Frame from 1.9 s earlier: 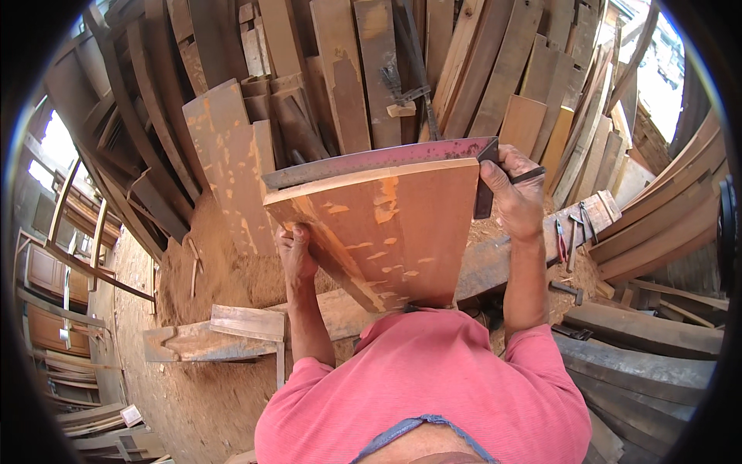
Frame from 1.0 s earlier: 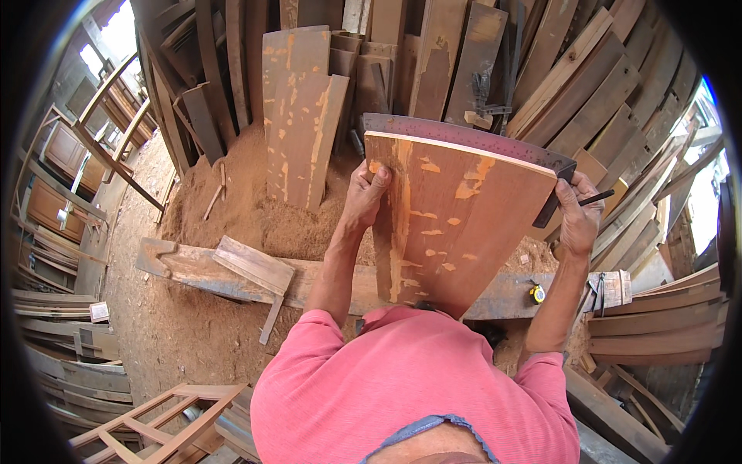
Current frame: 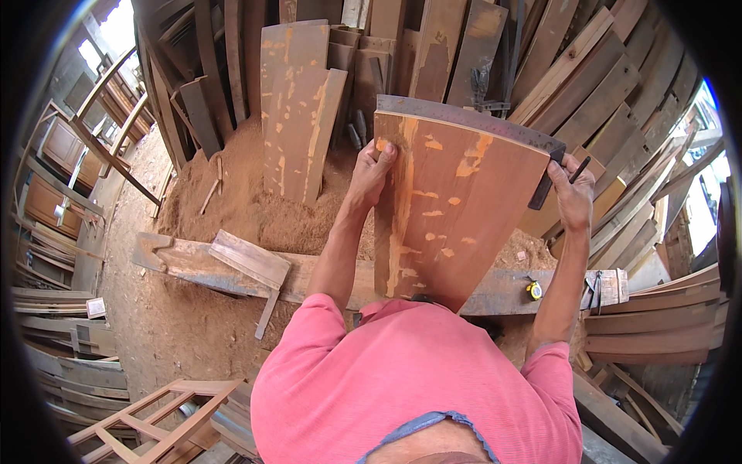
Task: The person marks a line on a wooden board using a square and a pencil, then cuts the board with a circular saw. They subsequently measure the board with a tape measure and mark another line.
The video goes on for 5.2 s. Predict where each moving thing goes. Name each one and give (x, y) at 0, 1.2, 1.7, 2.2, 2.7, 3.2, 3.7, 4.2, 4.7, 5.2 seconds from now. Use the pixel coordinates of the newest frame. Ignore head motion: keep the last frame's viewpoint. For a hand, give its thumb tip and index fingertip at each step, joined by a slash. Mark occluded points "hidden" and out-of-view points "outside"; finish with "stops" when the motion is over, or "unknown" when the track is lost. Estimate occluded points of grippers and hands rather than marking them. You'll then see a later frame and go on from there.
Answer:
wooden board with orange filler patches: (448, 203) (446, 206) (436, 218) (434, 200) (395, 268) (377, 286) (384, 280) stops
metal try square with black handle: (487, 122) (487, 121) (481, 143) (595, 183) (542, 294) (488, 296) (472, 285) stops
black pencil: (579, 171) (572, 164) (589, 197) (619, 273) (551, 354) (493, 330) (478, 320) stops
left hand: (390, 146)/(400, 139) (399, 140)/(407, 138) (369, 188)/(386, 171) (386, 169)/(386, 182) (431, 226)/(411, 227) (416, 236)/(398, 238) (429, 274)/(428, 246) stops
right hand: (551, 161)/(546, 155) (552, 160)/(548, 155) (560, 180)/(554, 174) (600, 251)/(598, 248) (538, 337)/(537, 337) (479, 328)/(479, 328) (466, 319)/(466, 317) stops

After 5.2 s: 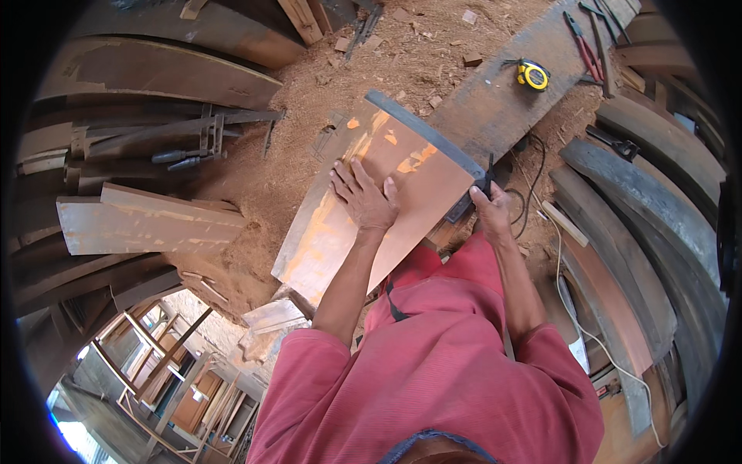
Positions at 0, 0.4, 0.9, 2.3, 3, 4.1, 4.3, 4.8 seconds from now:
wooden board with orange filler patches: (369, 206) (369, 206) (369, 206) (369, 206) (367, 205) (299, 220) (291, 231) (277, 211)
metal try square with black handle: (438, 142) (436, 140) (437, 140) (497, 94) stops
black pencil: (489, 174) (488, 175) (488, 174) (526, 168) (488, 162) (445, 397) (420, 427) (367, 266)
right hand: (472, 189)/(469, 181) (472, 190)/(468, 180) (472, 190)/(468, 180) (508, 160)/(501, 158) (473, 158)/(477, 157) (387, 404)/(389, 334) (350, 434)/(338, 348) (330, 266)/(332, 250)

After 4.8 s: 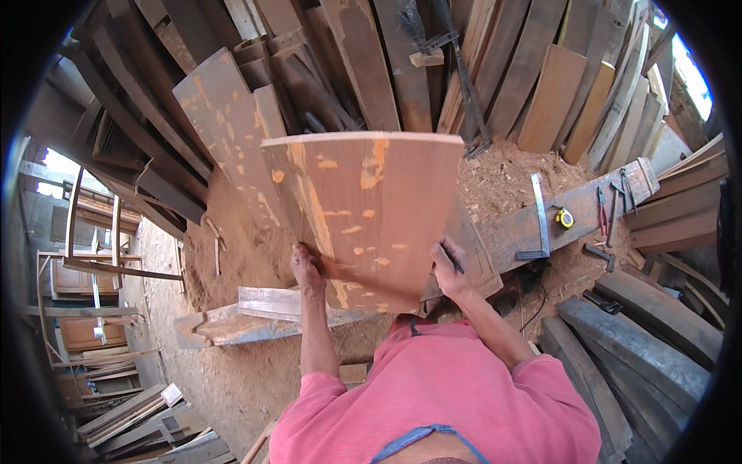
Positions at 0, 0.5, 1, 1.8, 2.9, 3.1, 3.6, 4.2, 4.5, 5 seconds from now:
wooden board with orange filler patches: (365, 220) (366, 225) (429, 274) (426, 271) (422, 273) (421, 278) (423, 259) stops
black pencil: (452, 259) (411, 177) (402, 236) (526, 212) (518, 254) (516, 260) (516, 240) (487, 284) (456, 310) (488, 270)
yellow and black tape measure: (563, 218) (563, 218) (563, 218) (563, 218) (525, 249) (516, 252) (515, 232) (468, 282) (441, 308) (482, 270)
left hand: (295, 245)/(309, 246) (344, 269)/(357, 259) (418, 312)/(439, 311) (420, 280)/(403, 264) (384, 286)/(355, 279) (351, 322)/(332, 325) (351, 314)/(334, 314) (447, 301)/(446, 296) (430, 311)/(429, 312) (343, 315)/(343, 315)
right hand: (435, 243)/(431, 242) (384, 179)/(403, 179) (391, 244)/(401, 236) (517, 203)/(524, 198) (527, 238)/(522, 243) (521, 240)/(518, 243) (518, 221)/(516, 226) (470, 287)/(470, 274) (441, 316)/(440, 297) (486, 279)/(477, 261)

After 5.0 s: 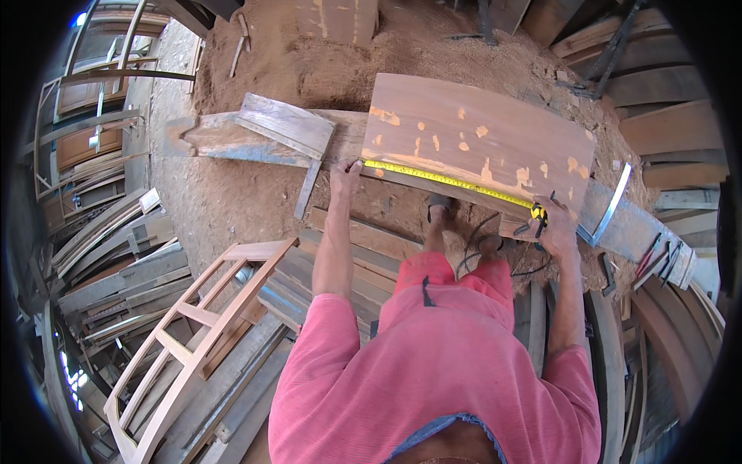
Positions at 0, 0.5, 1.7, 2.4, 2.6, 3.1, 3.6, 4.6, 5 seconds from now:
black pencil: (544, 217) (589, 242) (567, 227) (570, 228) (576, 230) (570, 254) (570, 250) stops
yellow and black tape measure: (539, 212) (589, 237) (572, 222) (572, 223) (576, 222) (570, 230) stops
left hand: (358, 162)/(358, 163) (440, 187)/(432, 153) (513, 216)/(529, 196) (358, 159)/(353, 159) (351, 160)/(347, 164) (350, 157)/(343, 162) stops
right hand: (536, 224)/(539, 199) (584, 238)/(584, 223) (561, 221)/(567, 210) (560, 219)/(567, 210) (572, 216)/(578, 209) (563, 237)/(565, 230) (560, 232)/(562, 227) stops

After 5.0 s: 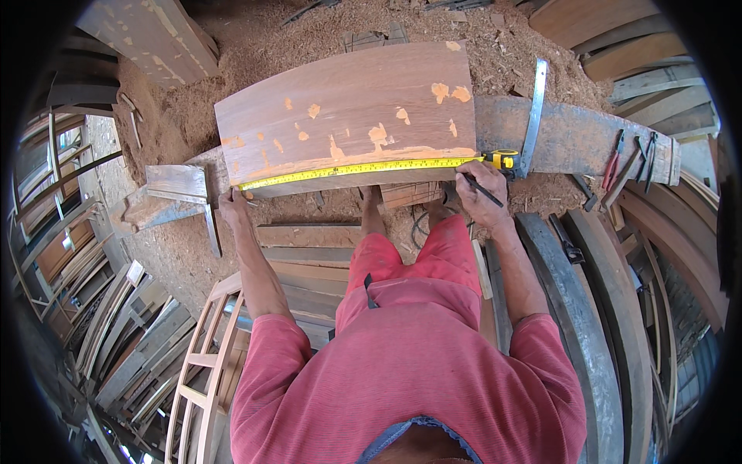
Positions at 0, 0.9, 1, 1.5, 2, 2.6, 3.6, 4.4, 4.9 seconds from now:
metal try square with black handle: (533, 125) (533, 125) (533, 125) (533, 125) (533, 125) (532, 129) (442, 132) (440, 122) (441, 122)
black pencil: (483, 190) (521, 156) (517, 156) (471, 192) (547, 168) (530, 177) (448, 187) (455, 193) (456, 193)
yellow and black tape measure: (503, 160) (501, 157) (500, 157) (470, 175) (552, 149) (576, 144) stops
left hand: (235, 186)/(234, 192) (236, 186)/(234, 191) (237, 185)/(235, 189) (251, 202)/(249, 195) (395, 149)/(377, 112) (370, 145)/(354, 108) (406, 203)/(427, 149) (419, 195)/(445, 170) (419, 196)/(446, 170)
right hand: (461, 176)/(462, 171) (501, 158)/(506, 138) (498, 160)/(502, 138) (466, 182)/(478, 156) (546, 150)/(564, 140) (522, 169)/(525, 179) (428, 188)/(433, 187) (436, 181)/(441, 182) (435, 183)/(440, 183)

